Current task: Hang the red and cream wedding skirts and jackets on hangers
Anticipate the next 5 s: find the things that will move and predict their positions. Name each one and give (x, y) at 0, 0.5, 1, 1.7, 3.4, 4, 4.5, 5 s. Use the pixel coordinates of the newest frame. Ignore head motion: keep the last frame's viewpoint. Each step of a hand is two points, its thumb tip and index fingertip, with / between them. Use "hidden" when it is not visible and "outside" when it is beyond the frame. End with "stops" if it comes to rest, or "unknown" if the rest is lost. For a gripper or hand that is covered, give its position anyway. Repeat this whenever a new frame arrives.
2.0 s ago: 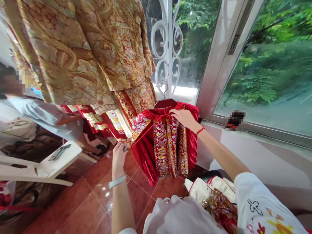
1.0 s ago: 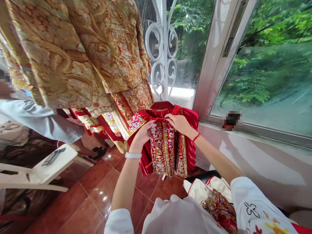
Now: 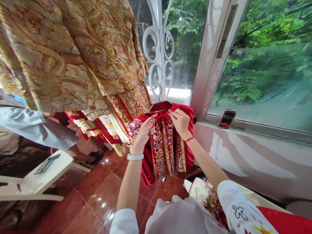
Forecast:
red pleated skirt with embroidered panels: (163, 143) (163, 142) (162, 142) (162, 141) (157, 131) stops
red jacket with gold and silver embroidery: (214, 205) (214, 205) (214, 205) (214, 205) hidden (171, 147) (164, 178) (111, 173)
left hand: (155, 123)/(157, 116) (158, 120)/(162, 115) (152, 120)/(154, 122) (150, 126)/(152, 123) unknown
right hand: (170, 115)/(167, 117) (159, 118)/(159, 124) (173, 114)/(169, 117) (175, 119)/(174, 121) unknown

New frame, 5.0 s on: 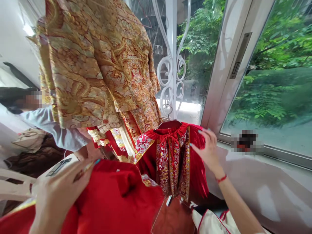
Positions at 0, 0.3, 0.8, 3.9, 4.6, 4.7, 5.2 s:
red pleated skirt with embroidered panels: (171, 159) (169, 163) (169, 177) (174, 173) (172, 180) (172, 181) (170, 177)
red jacket with gold and silver embroidery: (112, 198) (87, 191) (115, 148) (141, 162) (142, 172) (142, 173) (141, 169)
left hand: (90, 160)/(94, 153) (94, 126)/(93, 124) (129, 110)/(127, 109) (163, 125)/(164, 127) (162, 135)/(165, 129) stops
right hand: (190, 145)/(194, 134) (192, 132)/(187, 129) (193, 141)/(188, 139) (190, 142)/(185, 142) (178, 128)/(173, 133) (177, 129)/(173, 136) (174, 132)/(175, 136)

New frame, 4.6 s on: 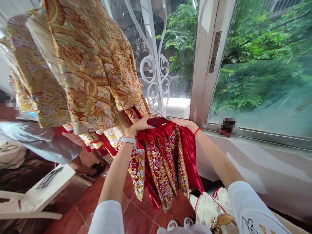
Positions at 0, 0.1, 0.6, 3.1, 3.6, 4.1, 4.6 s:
red pleated skirt with embroidered panels: (163, 162) (162, 164) (161, 162) (153, 176) (152, 171) (154, 172) (157, 165)
red jacket with gold and silver embroidery: (137, 162) (137, 163) (136, 161) (175, 159) (178, 152) (180, 151) (164, 155)
right hand: (166, 120)/(163, 125) (166, 122)/(163, 128) (164, 125)/(165, 129) (173, 127)/(177, 129) (182, 122)/(180, 121) (187, 120)/(187, 124) (194, 118)/(192, 118)

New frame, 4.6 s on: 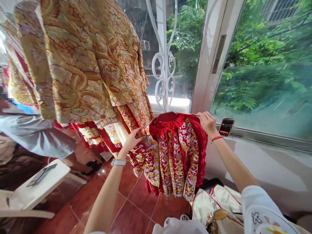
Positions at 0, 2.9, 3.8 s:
red jacket with gold and silver embroidery: (168, 151) (159, 151) (162, 151)
left hand: (143, 136)/(142, 127) (182, 146)/(184, 138) (147, 149)/(141, 139)
right hand: (198, 116)/(196, 116) (191, 167)/(191, 151) (186, 154)/(187, 144)

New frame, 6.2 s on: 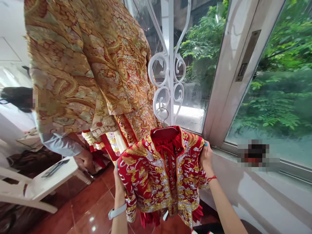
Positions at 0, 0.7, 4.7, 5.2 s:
red jacket with gold and silver embroidery: (163, 174) (162, 180) (169, 182) (169, 183)
left hand: (117, 172)/(124, 164) (125, 181)/(118, 170) outside outside
right hand: (205, 146)/(200, 142) (209, 157)/(205, 150) outside outside

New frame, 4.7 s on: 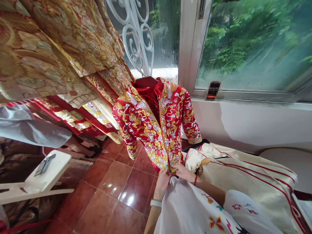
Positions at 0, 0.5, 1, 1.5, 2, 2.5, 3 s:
right hand: (170, 165)/(171, 164) (168, 167)/(170, 167) (169, 166)/(167, 168) (169, 166)/(167, 165) (166, 160)/(167, 159) (165, 159)/(163, 157) (167, 161)/(165, 159)

